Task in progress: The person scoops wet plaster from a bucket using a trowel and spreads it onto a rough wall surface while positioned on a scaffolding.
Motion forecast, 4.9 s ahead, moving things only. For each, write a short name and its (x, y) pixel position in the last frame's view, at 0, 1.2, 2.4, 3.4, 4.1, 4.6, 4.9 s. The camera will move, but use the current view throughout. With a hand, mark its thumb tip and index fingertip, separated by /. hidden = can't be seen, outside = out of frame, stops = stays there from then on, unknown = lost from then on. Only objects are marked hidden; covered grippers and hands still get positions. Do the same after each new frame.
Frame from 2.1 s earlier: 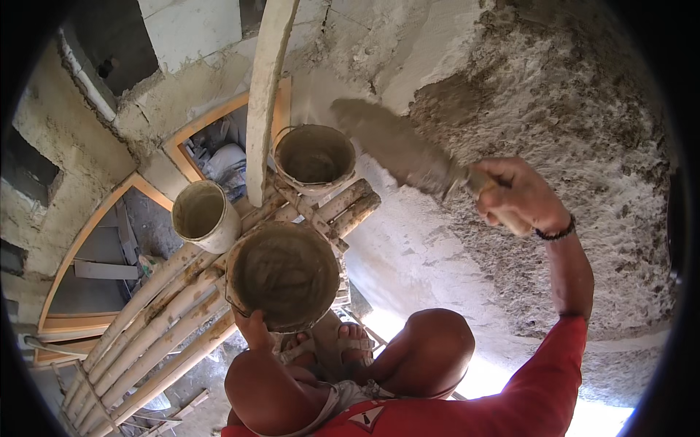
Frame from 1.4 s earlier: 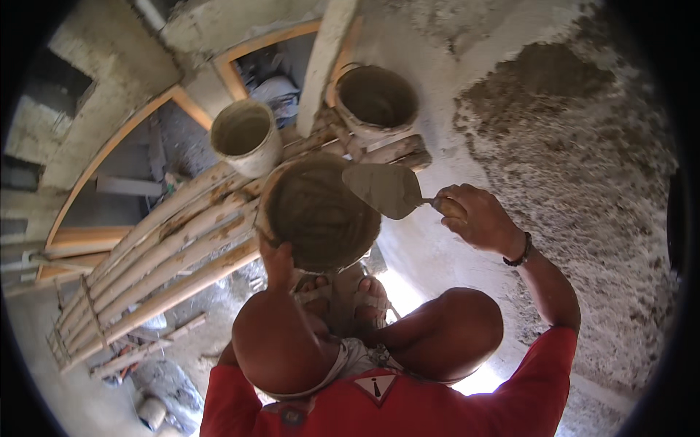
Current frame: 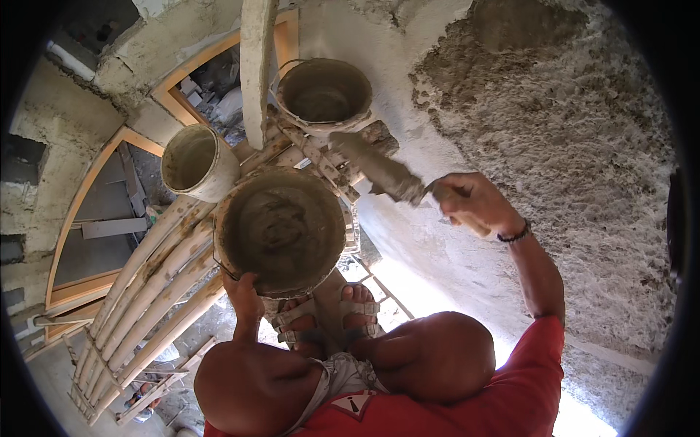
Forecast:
steel trowel with wooden handle: (400, 182) (313, 230) (443, 149) (432, 118) (523, 126) (483, 163) (452, 167)
wide plaster-coated bucket with wire handle: (280, 233) (296, 233) (284, 229) (285, 229) (286, 228) stops
left hand: (252, 274)/(237, 249) (272, 274)/(255, 253) (253, 265)/(236, 238) (253, 270)/(236, 245) (255, 269)/(239, 242) stops
right hand: (440, 206)/(433, 192) (343, 232)/(335, 224) (491, 185)/(478, 167) (446, 145)/(451, 138) (546, 167)/(555, 149) (507, 196)/(507, 185) (487, 209)/(487, 180)

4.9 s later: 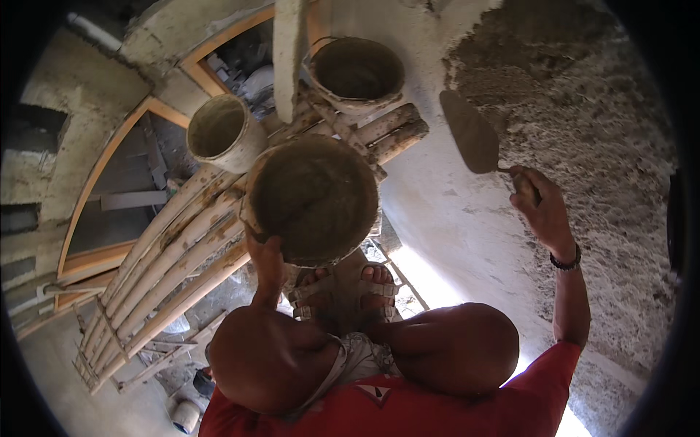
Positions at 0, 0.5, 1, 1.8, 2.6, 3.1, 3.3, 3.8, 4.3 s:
steel trowel with wooden handle: (481, 151) (349, 203) (342, 206) (594, 135) (351, 221) (351, 214) (382, 194) (639, 107) (504, 114)
wide plaster-coated bucket with wire handle: (313, 201) (333, 208) (314, 201) (309, 199) (334, 203) (320, 198) (314, 197) stops
left hand: (277, 237)/(260, 211) (302, 245)/(285, 222) (276, 235)/(262, 211) (271, 233)/(259, 206) (302, 235)/(293, 211) (280, 232)/(265, 204) (274, 228)/(264, 199) (274, 224)/(266, 195) (270, 222)/(260, 196)
right hand: (513, 196)/(516, 167) (373, 217)/(371, 206) (383, 228)/(380, 207) (609, 177)/(609, 168) (374, 238)/(365, 227) (391, 235)/(385, 215) (438, 233)/(438, 201) (645, 154)/(646, 142) (528, 144)/(533, 133)

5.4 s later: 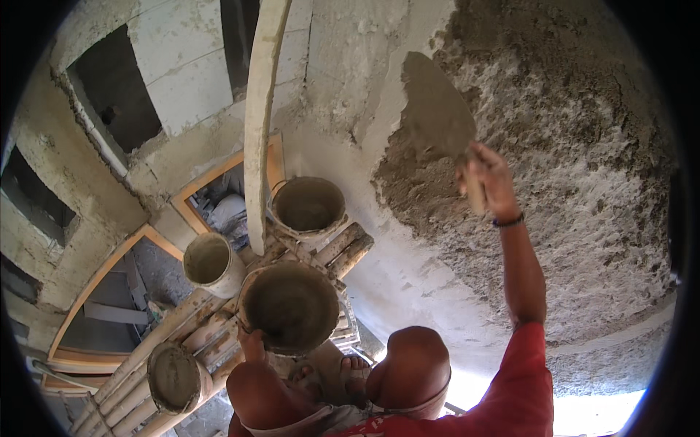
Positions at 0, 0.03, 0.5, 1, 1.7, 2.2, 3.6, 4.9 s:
steel trowel with wooden handle: (451, 125) (454, 114) (351, 268) (322, 316) (334, 254) (545, 57) (325, 282) (376, 254)
wide plaster-coated bucket with wire handle: (289, 307) (291, 309) (300, 303) (309, 307) (291, 309) (293, 307) (304, 306) (316, 274)
left hand: (261, 331)/(250, 311) (263, 331)/(251, 311) (274, 322)/(262, 303) (285, 327)/(275, 307) (261, 330)/(251, 312) (278, 339)/(272, 330) (284, 331)/(283, 318) (277, 288)/(280, 269)
right hand: (466, 156)/(456, 139) (481, 148)/(476, 132) (391, 276)/(385, 261) (344, 321)/(335, 313) (389, 270)/(385, 246) (552, 73)/(554, 66) (357, 284)/(352, 278) (434, 282)/(431, 255)

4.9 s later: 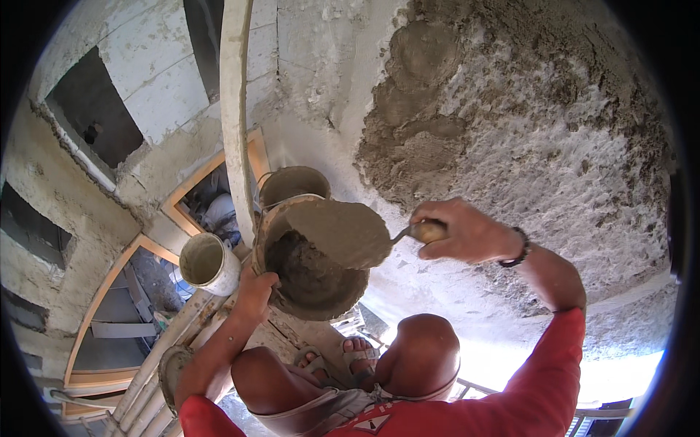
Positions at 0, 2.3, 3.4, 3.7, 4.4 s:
steel trowel with wooden handle: (361, 234) (456, 19) (360, 278) (360, 270) (389, 261)
wide plaster-coated bucket with wire handle: (311, 260) (313, 263) (339, 258) (340, 255) (349, 262)
left hand: (274, 277)/(277, 259) (287, 278)/(287, 258) (311, 267)/(309, 239) (315, 265)/(313, 239) (317, 271)/(319, 250)
right hand: (420, 256)/(415, 231) (473, 69)/(455, 56) (380, 283)/(373, 271) (390, 287)/(385, 268) (436, 283)/(435, 261)

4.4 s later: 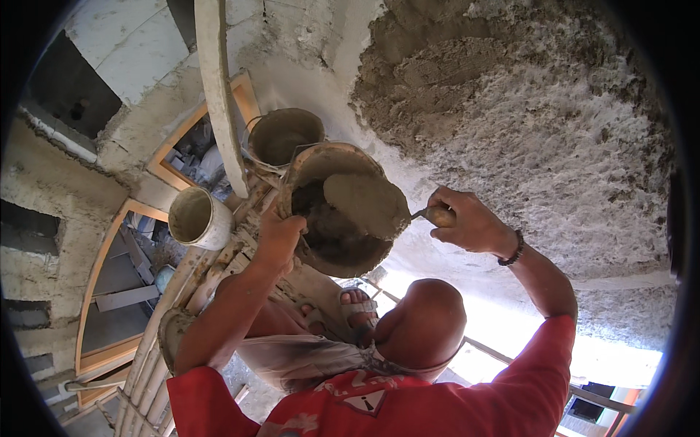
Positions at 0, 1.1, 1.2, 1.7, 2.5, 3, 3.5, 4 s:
steel trowel with wooden handle: (383, 209) (363, 198) (362, 200) (348, 246) (383, 208) (522, 109) (375, 188) (355, 245)
wide plaster-coated bucket with wire handle: (338, 210) (338, 226) (339, 226) (335, 221) (347, 211) (335, 216) (349, 218) (344, 212)
left hand: (304, 221)/(305, 197) (308, 238)/(306, 213) (309, 237)/(307, 211) (308, 233)/(306, 205) (312, 226)/(312, 195) (300, 229)/(299, 205) (318, 228)/(314, 194) (312, 222)/(309, 192)
right hand: (435, 236)/(434, 211) (406, 207)/(397, 196) (403, 210)/(395, 201) (371, 254)/(367, 239) (429, 234)/(428, 209) (542, 141)/(547, 127) (414, 202)/(408, 194) (382, 253)/(378, 235)

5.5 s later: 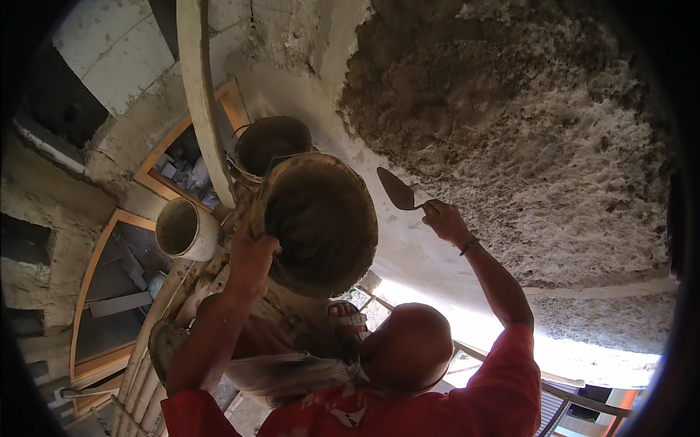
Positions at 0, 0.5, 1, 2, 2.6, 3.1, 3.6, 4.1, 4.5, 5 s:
steel trowel with wooden handle: (404, 197) (439, 150) (479, 111) (372, 212) (340, 234) (327, 197) (355, 173) (506, 5) (519, 44) (494, 18)
wide plaster-coated bucket with wire handle: (317, 225) (311, 231) (326, 229) (318, 226) (327, 215) (305, 204) (318, 194) (300, 197) (313, 206) (320, 210)
left hand: (275, 242)/(272, 209) (272, 250)/(270, 216) (284, 243)/(283, 210) (289, 236)/(288, 205) (292, 227)/(285, 199) (274, 223)/(269, 189) (280, 216)/(276, 181) (261, 219)/(258, 189) (271, 224)/(268, 196) (280, 227)/(280, 194)
right hand: (425, 219)/(428, 212) (465, 175)/(465, 167) (514, 151)/(518, 131) (423, 218)/(414, 196) (363, 242)/(352, 230) (365, 224)/(365, 200) (412, 209)/(416, 172) (582, 38)/(559, 29) (560, 75)/(554, 64) (535, 55)/(538, 40)

